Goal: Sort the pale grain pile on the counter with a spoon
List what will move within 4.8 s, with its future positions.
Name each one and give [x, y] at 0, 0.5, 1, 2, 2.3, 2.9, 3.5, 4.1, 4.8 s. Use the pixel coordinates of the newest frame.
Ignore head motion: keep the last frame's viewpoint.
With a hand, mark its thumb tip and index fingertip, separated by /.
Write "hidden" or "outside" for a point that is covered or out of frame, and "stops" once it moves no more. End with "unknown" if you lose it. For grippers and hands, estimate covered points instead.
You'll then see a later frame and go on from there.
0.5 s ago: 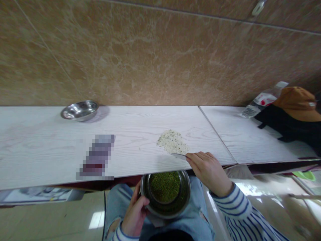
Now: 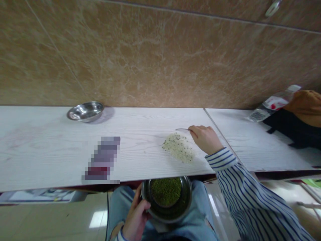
small flat metal spoon: [183, 129] [177, 130] [178, 136] [177, 146] [176, 149] [176, 156] [182, 155] [179, 162] [184, 161]
steel bowl of green mung beans: [167, 196] [166, 194] [168, 197] [171, 199] stops
left hand: [149, 202]/[144, 183] [150, 200]/[144, 182] [151, 203]/[146, 183] [154, 206]/[148, 184] stops
right hand: [191, 132]/[189, 131] [184, 131]/[183, 130] [185, 138]/[184, 137] [185, 147]/[183, 146] [185, 151]/[183, 150] [186, 158]/[183, 157] [191, 159]/[188, 157] [190, 166]/[185, 164] [194, 166]/[190, 162]

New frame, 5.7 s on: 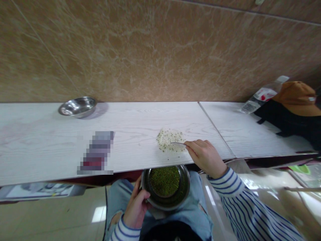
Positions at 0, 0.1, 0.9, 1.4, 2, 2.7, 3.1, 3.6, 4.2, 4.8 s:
small flat metal spoon: [178, 143] [176, 145] [175, 148] [176, 150] [177, 146] [175, 149] [174, 151] [174, 153] [175, 157] [176, 158]
right hand: [188, 147]/[184, 144] [187, 149]/[183, 147] [187, 153]/[182, 150] [187, 155]/[182, 152] [188, 151]/[183, 148] [187, 153]/[182, 151] [185, 155]/[181, 153] [185, 157]/[180, 155] [187, 161]/[182, 159] [187, 162]/[182, 159]

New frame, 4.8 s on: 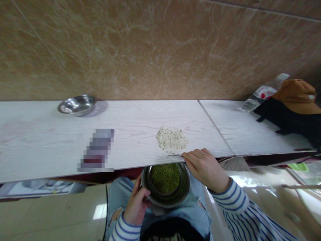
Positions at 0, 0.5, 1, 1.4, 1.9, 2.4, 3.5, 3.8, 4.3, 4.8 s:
small flat metal spoon: [176, 155] [177, 146] [177, 148] [177, 150] [191, 154] [190, 157] [171, 160] [174, 156] [174, 146] [167, 148]
right hand: [186, 159]/[182, 157] [186, 151]/[182, 149] [187, 153]/[182, 151] [187, 155]/[182, 152] [201, 160]/[197, 156] [200, 164]/[195, 161] [182, 166]/[176, 163] [184, 162]/[178, 159] [184, 151]/[179, 148] [175, 154]/[171, 150]

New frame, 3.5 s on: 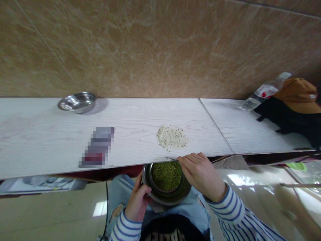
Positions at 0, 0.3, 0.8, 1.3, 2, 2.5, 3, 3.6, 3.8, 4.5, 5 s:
small flat metal spoon: [172, 158] [175, 153] [175, 144] [168, 146] [168, 137] [168, 142] [171, 149] [174, 151] [173, 153] [165, 157] [164, 153]
right hand: [182, 164]/[177, 161] [185, 159]/[179, 157] [184, 149]/[180, 146] [176, 152]/[172, 148] [178, 142]/[174, 140] [178, 146]/[173, 144] [183, 152]/[177, 150] [184, 155]/[179, 153] [185, 157]/[179, 154] [176, 161]/[171, 159] [175, 158]/[170, 154]

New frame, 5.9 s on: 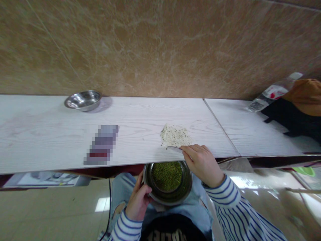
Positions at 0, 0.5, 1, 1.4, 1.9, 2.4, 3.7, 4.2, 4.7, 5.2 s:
small flat metal spoon: [174, 147] [174, 149] [172, 151] [164, 155] [169, 146] [169, 139] [170, 137] [169, 129] [162, 131] [165, 136]
right hand: [185, 152]/[180, 149] [185, 153]/[179, 150] [183, 155]/[177, 153] [175, 158]/[170, 156] [177, 153]/[172, 148] [175, 145]/[173, 142] [179, 141]/[175, 138] [177, 132]/[175, 131] [171, 131]/[169, 132] [176, 135]/[172, 135]

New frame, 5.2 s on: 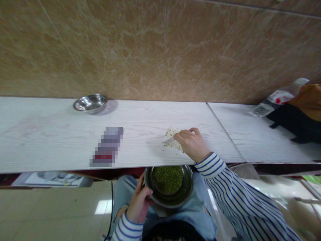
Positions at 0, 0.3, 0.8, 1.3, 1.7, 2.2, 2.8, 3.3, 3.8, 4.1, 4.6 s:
small flat metal spoon: [169, 140] [169, 130] [166, 138] [170, 148] [175, 151] [172, 154] [176, 153] [179, 149] [178, 145] [174, 147] [173, 150]
right hand: [180, 139]/[176, 139] [177, 125]/[172, 126] [176, 134]/[172, 135] [179, 142]/[175, 143] [185, 146]/[180, 146] [180, 158]/[176, 152] [183, 157]/[179, 152] [186, 152]/[183, 148] [186, 149]/[182, 144] [181, 150]/[178, 146] [181, 153]/[177, 148]

